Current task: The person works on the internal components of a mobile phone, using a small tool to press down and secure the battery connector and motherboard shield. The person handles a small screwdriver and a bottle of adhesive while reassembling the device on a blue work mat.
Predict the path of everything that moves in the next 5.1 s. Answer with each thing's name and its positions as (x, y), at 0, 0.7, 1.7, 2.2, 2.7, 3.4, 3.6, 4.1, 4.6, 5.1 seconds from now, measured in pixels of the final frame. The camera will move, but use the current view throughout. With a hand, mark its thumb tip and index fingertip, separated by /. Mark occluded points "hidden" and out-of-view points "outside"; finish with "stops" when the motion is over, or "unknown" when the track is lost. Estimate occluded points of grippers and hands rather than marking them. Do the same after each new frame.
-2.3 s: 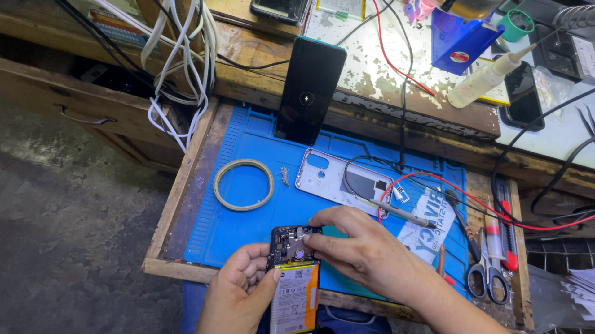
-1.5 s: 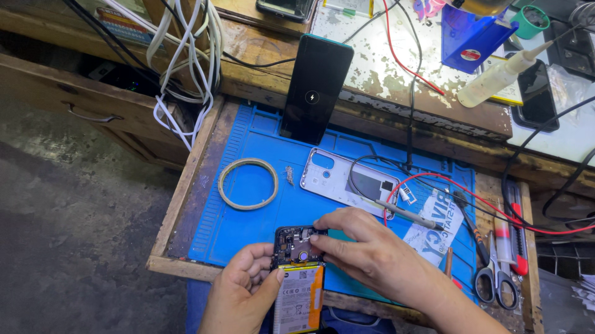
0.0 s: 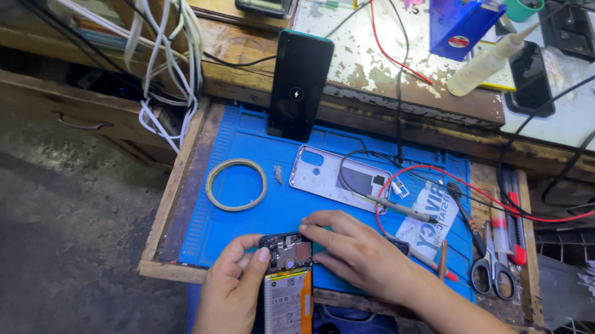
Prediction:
opened phone with exposed battery: (287, 289) (290, 287) (289, 284) (289, 286) (291, 286) (299, 291) (296, 289) stops
small flex cable with round sensor: (289, 264) (292, 265) (292, 262) (292, 262) (294, 264) (302, 272) (301, 271) (296, 265) stops
left hand: (266, 252)/(274, 243) (281, 281)/(269, 225) (280, 280)/(267, 227) (279, 281)/(267, 228) (277, 269)/(276, 235) (284, 260)/(289, 251) (285, 265)/(289, 245) (282, 267)/(286, 241) (286, 271)/(288, 244) (283, 268)/(285, 238)
right hand: (316, 261)/(302, 232) (318, 251)/(312, 238) (315, 244)/(303, 234) (314, 241)/(304, 230) (305, 248)/(291, 240) (298, 254)/(290, 244) (290, 251)/(285, 244) (295, 256)/(286, 244) (296, 257)/(293, 249) (295, 253)/(286, 239)

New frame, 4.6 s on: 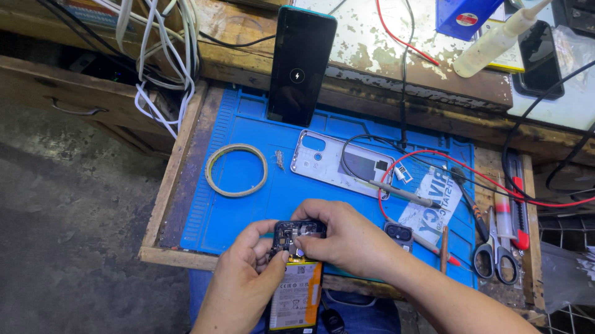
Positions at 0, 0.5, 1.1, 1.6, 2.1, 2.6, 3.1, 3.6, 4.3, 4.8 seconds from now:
opened phone with exposed battery: (297, 276) (297, 274) (296, 273) (296, 271) (291, 281) (285, 293) (286, 326) outside outside outside
small flex cable with round sensor: (298, 252) (299, 249) (292, 252) (295, 246) (289, 256) (303, 246) (317, 237) stops
left hand: (288, 257)/(289, 230) (285, 255)/(286, 225) (280, 254)/(281, 222) (280, 255)/(278, 221) (273, 265)/(270, 231) (264, 279)/(261, 244) (266, 318)/(260, 268) outside/(265, 290) outside/(268, 306) outside/(271, 314)
right hand: (297, 244)/(295, 235) (297, 239)/(288, 226) (292, 245)/(288, 211) (306, 254)/(300, 237) (306, 265)/(300, 247) (318, 246)/(315, 234) (296, 313)/(294, 258) (295, 330)/(298, 288) outside/(299, 306) outside/(303, 320)

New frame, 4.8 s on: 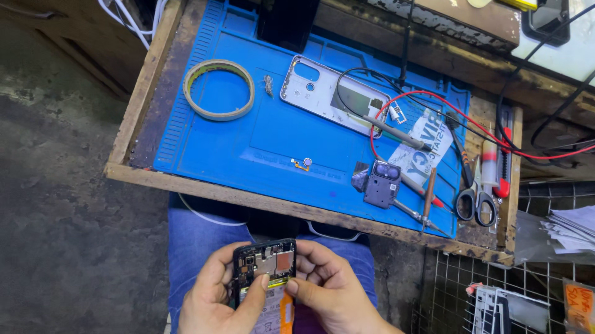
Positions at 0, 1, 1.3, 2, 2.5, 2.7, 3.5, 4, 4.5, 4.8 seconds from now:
opened phone with exposed battery: (265, 297) (271, 298) (275, 299) (280, 290) (282, 295) (285, 295) (283, 289) stops
left hand: (265, 279)/(249, 243) (267, 282)/(252, 237) (275, 283)/(261, 240) (272, 289)/(264, 238) (273, 276)/(269, 249) (273, 262)/(270, 254) (269, 279)/(268, 239) (267, 285)/(264, 232) (264, 295)/(263, 238) (265, 290)/(261, 235)
right hand: (291, 284)/(282, 248) (296, 273)/(289, 238) (288, 257)/(282, 246) (289, 261)/(285, 238) (288, 267)/(287, 246) (288, 268)/(286, 252) (289, 255)/(279, 239) (288, 269)/(278, 233) (287, 272)/(278, 245) (287, 272)/(274, 242)

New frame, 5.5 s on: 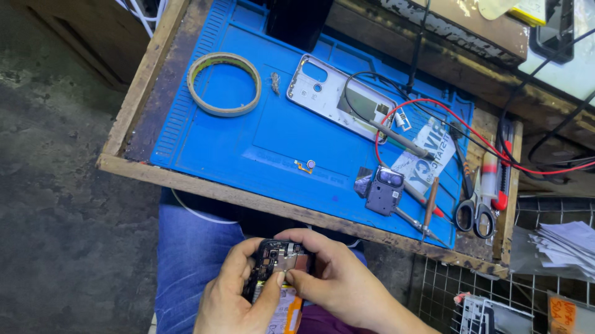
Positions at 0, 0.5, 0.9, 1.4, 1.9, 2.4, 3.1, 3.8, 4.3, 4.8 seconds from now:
left hand: (278, 273)/(262, 234) (267, 278)/(256, 234) (263, 282)/(256, 238) (271, 284)/(264, 248) (251, 278)/(254, 281) (253, 275)/(254, 275) (240, 275)/(283, 261) (237, 292)/(278, 256) (237, 292)/(273, 257) (233, 290)/(270, 257)
right hand: (286, 279)/(275, 241) (320, 169)/(318, 151) (309, 221)/(305, 202) (289, 270)/(281, 236) (283, 270)/(277, 252) (285, 265)/(280, 250) (287, 260)/(277, 246) (300, 261)/(284, 249) (286, 257)/(281, 253) (306, 280)/(293, 254)

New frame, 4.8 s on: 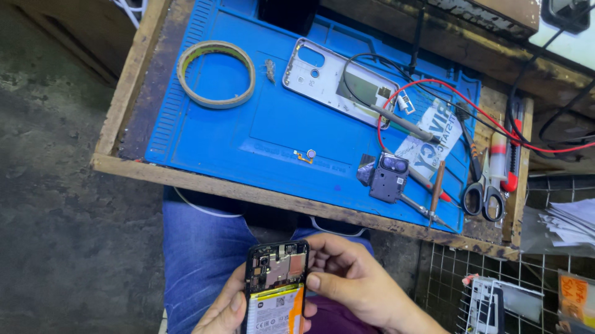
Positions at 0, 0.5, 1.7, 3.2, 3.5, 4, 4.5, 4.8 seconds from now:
opened phone with exposed battery: (275, 301) (273, 302) (279, 311) stops
left hand: (235, 291)/(273, 255) (232, 291)/(271, 255) (246, 317)/(267, 279) unknown
right hand: (309, 278)/(295, 251) (311, 281)/(295, 259) (312, 287)/(301, 273) (314, 293)/(303, 281) (316, 296)/(303, 278) (317, 298)/(304, 276) (315, 290)/(304, 279) (316, 292)/(304, 278)

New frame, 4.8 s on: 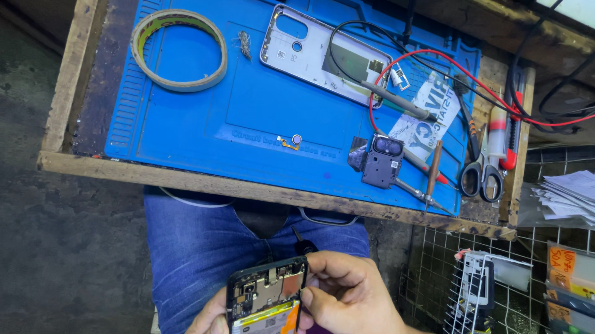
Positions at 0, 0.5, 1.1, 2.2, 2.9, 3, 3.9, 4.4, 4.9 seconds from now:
opened phone with exposed battery: (267, 315) (266, 312) (263, 307) (266, 314) (263, 306) (262, 305) (215, 256) stops
small flex cable with round sensor: (292, 142) (292, 142) (292, 142) (292, 142) (292, 142) (292, 142) (290, 138) (239, 231) (225, 225)
right hand: (305, 292)/(291, 277) (304, 288)/(291, 279) (300, 283)/(287, 275) (288, 293)/(285, 274) (282, 285)/(278, 272) (280, 283)/(275, 270) (287, 153)/(287, 146) (230, 253)/(218, 243) (221, 248)/(202, 231)

